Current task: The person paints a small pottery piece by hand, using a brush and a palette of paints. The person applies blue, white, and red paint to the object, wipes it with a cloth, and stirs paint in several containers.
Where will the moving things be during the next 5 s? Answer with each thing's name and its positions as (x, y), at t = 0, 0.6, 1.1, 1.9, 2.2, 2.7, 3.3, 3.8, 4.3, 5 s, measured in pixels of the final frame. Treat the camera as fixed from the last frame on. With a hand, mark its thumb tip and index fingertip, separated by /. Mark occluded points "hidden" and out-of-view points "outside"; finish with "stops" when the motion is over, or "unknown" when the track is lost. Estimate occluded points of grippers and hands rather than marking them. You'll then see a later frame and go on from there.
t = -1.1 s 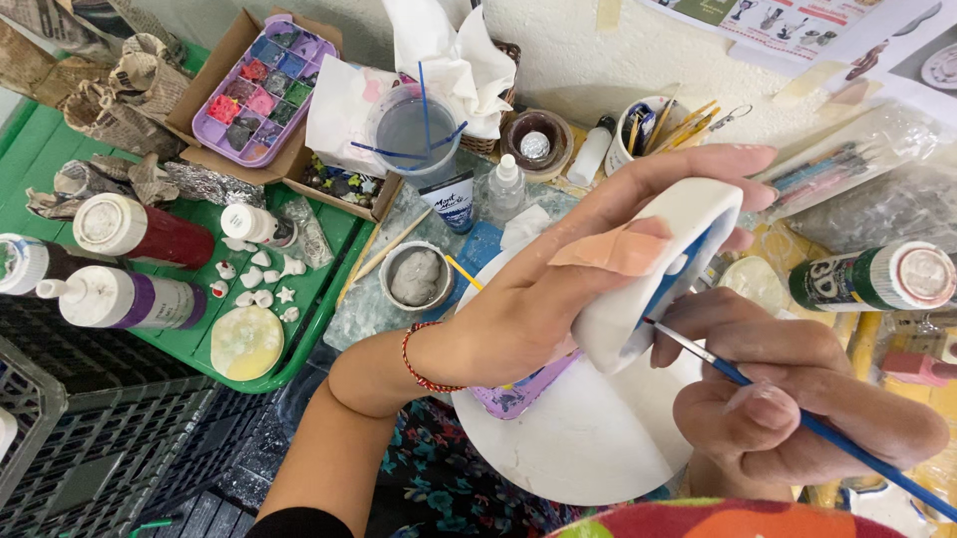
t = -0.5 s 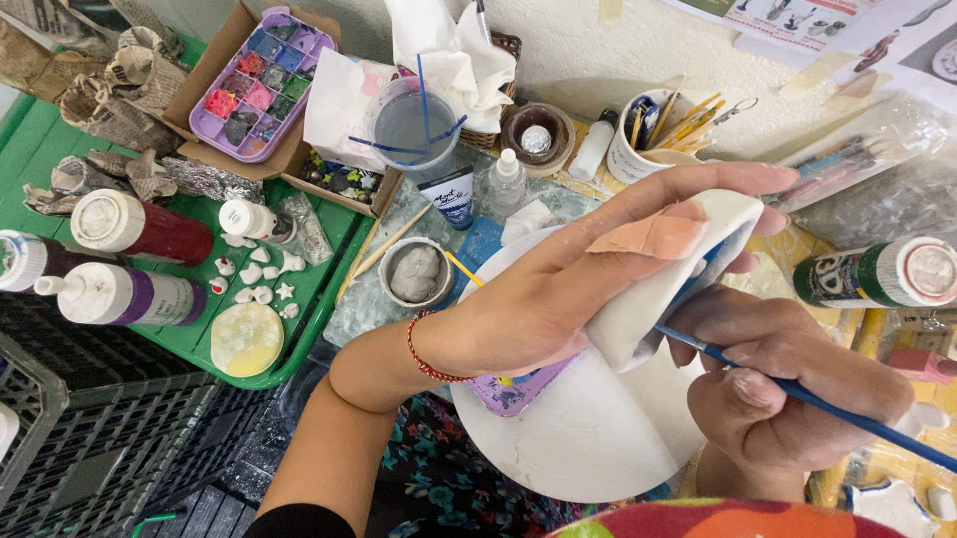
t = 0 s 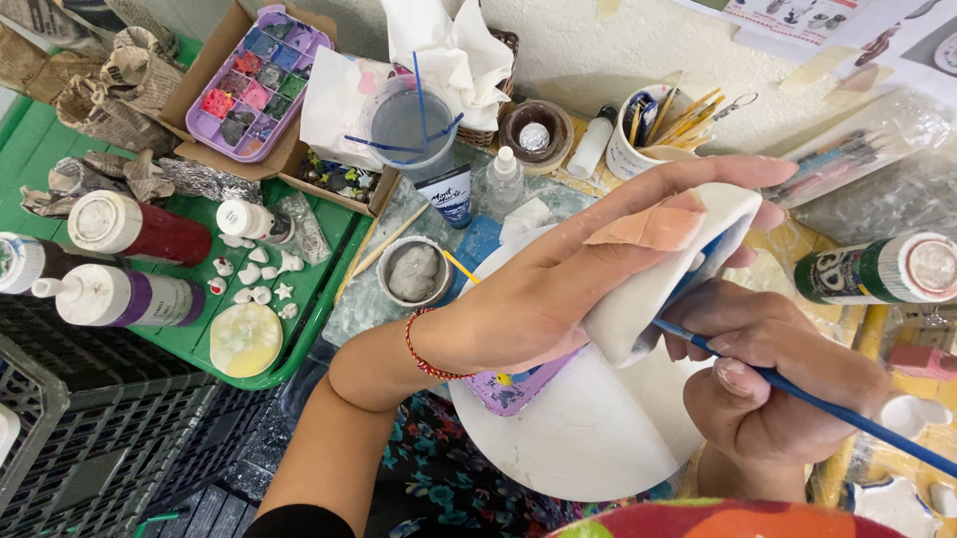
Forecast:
white oval pottery dish with blue interior: (676, 275) (675, 273) (671, 271) (669, 270) (666, 269) (670, 274) (665, 272) (664, 273) (666, 275) (654, 297)
blue-handled fine paintbrush: (803, 395) (802, 396) (800, 400) (806, 403) (803, 389) (799, 408) (802, 402) (797, 412) (803, 419) (745, 420)
left hand: (663, 242)/(723, 211) (656, 234)/(726, 207) (653, 231)/(722, 205) (657, 226)/(734, 193) (651, 193)/(727, 194) (648, 202)/(729, 205) (635, 204)/(726, 199) (634, 203)/(726, 201) (638, 205)/(729, 204) (533, 266)/(667, 237)
right hand: (724, 348)/(739, 335) (728, 321)/(722, 340) (722, 345)/(745, 325) (736, 338)/(786, 345) (774, 355)/(819, 349) (749, 370)/(812, 372) (760, 357)/(793, 354) (748, 366)/(813, 365) (769, 378)/(818, 371) (763, 431)/(732, 380)

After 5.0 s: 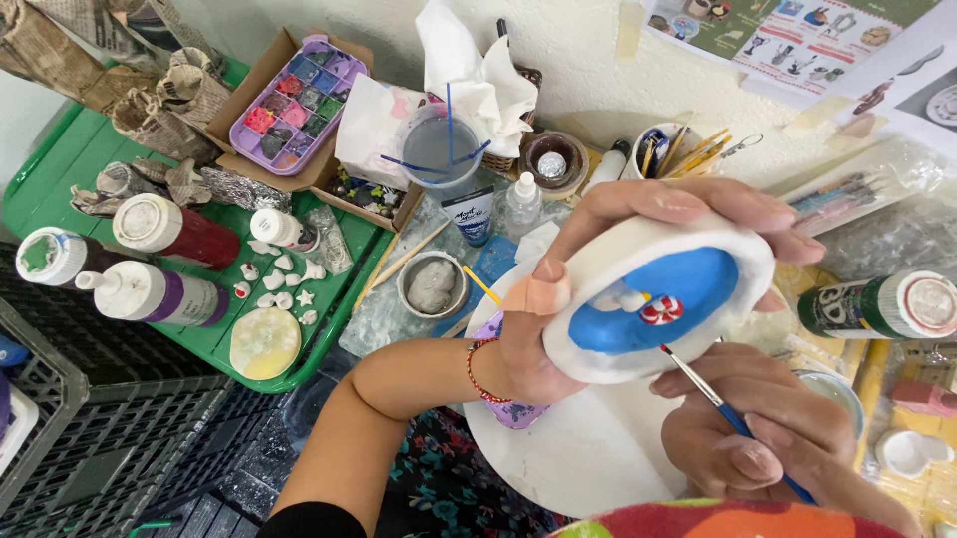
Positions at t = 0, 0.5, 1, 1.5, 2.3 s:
left hand: (550, 267)/(669, 245) (564, 280)/(674, 260) (561, 279)/(677, 262) (564, 280)/(682, 263) (566, 272)/(684, 261)
right hand: (759, 436)/(730, 391) (716, 444)/(728, 410) (714, 408)/(712, 405) (728, 402)/(714, 403) (716, 410)/(727, 409)

